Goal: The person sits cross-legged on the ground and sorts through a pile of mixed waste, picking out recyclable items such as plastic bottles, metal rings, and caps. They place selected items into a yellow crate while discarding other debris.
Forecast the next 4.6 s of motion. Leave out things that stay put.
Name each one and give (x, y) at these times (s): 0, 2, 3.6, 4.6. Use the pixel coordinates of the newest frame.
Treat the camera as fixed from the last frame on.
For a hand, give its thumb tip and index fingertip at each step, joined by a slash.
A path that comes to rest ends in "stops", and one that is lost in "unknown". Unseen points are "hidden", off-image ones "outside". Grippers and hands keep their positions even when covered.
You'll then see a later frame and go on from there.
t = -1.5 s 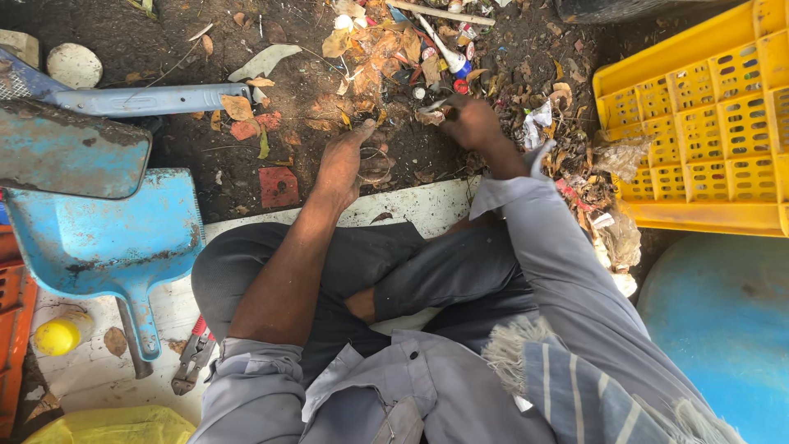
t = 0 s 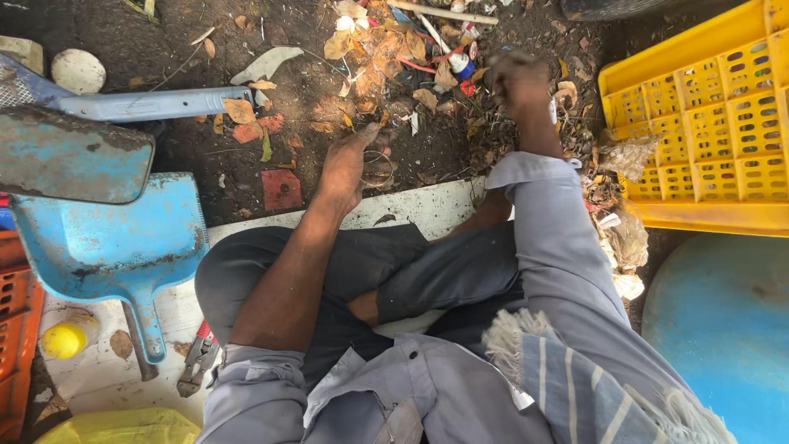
thin metal ring: (376, 169) (378, 172) (351, 168) hidden
left hand: (371, 128)/(383, 139) (369, 125)/(382, 140) (341, 158)/(342, 133) (287, 111)/(289, 102)
right hand: (492, 72)/(490, 68) (717, 48)/(742, 27) (630, 244)/(651, 237) (449, 140)/(456, 151)

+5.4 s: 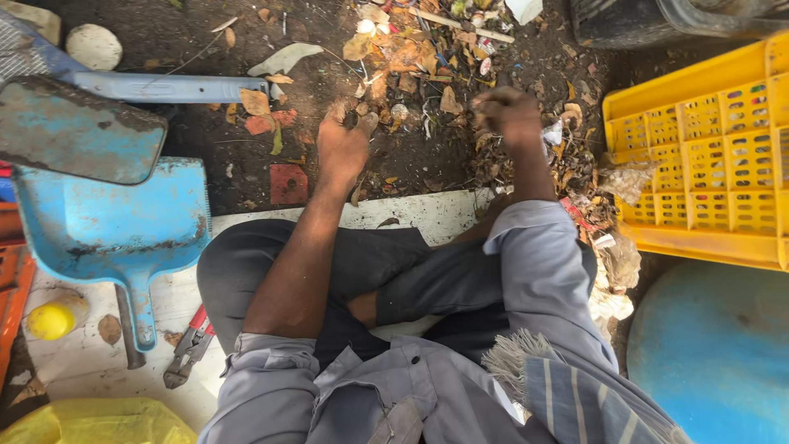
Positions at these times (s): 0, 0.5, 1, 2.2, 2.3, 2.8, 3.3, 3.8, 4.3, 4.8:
green plastic strip: hidden hidden hidden (345, 108) (345, 105) (335, 96) (350, 95) (349, 88) (337, 91) (314, 41)
blue plastic shard: hidden hidden hidden (431, 38) (431, 38) (431, 38) (431, 38) (420, 36) (360, 106) (340, 66)
small tan stick-like piece: hidden hidden hidden hidden hidden (339, 116) (339, 117) (340, 111) (331, 113) (310, 82)
left hand: (371, 118)/(362, 103) (366, 111)/(357, 96) (387, 124)/(375, 110) (374, 122)/(369, 118) (372, 124)/(367, 114) (369, 111)/(362, 105) (370, 114)/(363, 103) (369, 111)/(366, 100) (360, 102)/(354, 97) (335, 82)/(328, 72)
right hand: (488, 108)/(486, 104) (460, 97)/(467, 93) (487, 110)/(485, 105) (404, 115)/(413, 113) (398, 117)/(404, 102) (467, 61)/(476, 56) (427, 70)/(434, 63) (436, 57)/(443, 51) (392, 61)/(396, 63) (398, 61)/(402, 40)

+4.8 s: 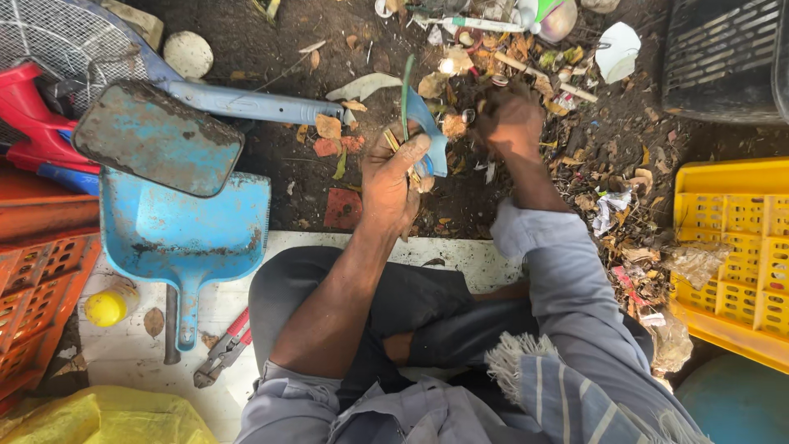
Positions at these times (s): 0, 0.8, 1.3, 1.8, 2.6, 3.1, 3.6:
pale curved plastic shard: (364, 85) (364, 85) (470, 93) (415, 232) hidden hidden hidden
green plastic strip: (406, 101) (299, 119) (347, 121) (383, 202) hidden hidden hidden
blue plastic shard: (428, 133) (343, 120) (377, 125) (397, 190) hidden hidden hidden
small tan stick-like piece: (392, 141) (352, 145) (398, 161) hidden hidden hidden hidden
left hand: (418, 145)/(412, 133) (319, 115)/(334, 110) (363, 123)/(385, 123) (415, 206)/(415, 202) (610, 182)/(590, 167) (389, 143)/(368, 125) (403, 134)/(379, 110)
right hand: (474, 113)/(482, 93) (403, 75)/(408, 65) (495, 144)/(499, 147) (485, 281)/(490, 264) (470, 276)/(479, 271) (550, 197)/(586, 178) (467, 194)/(468, 178)

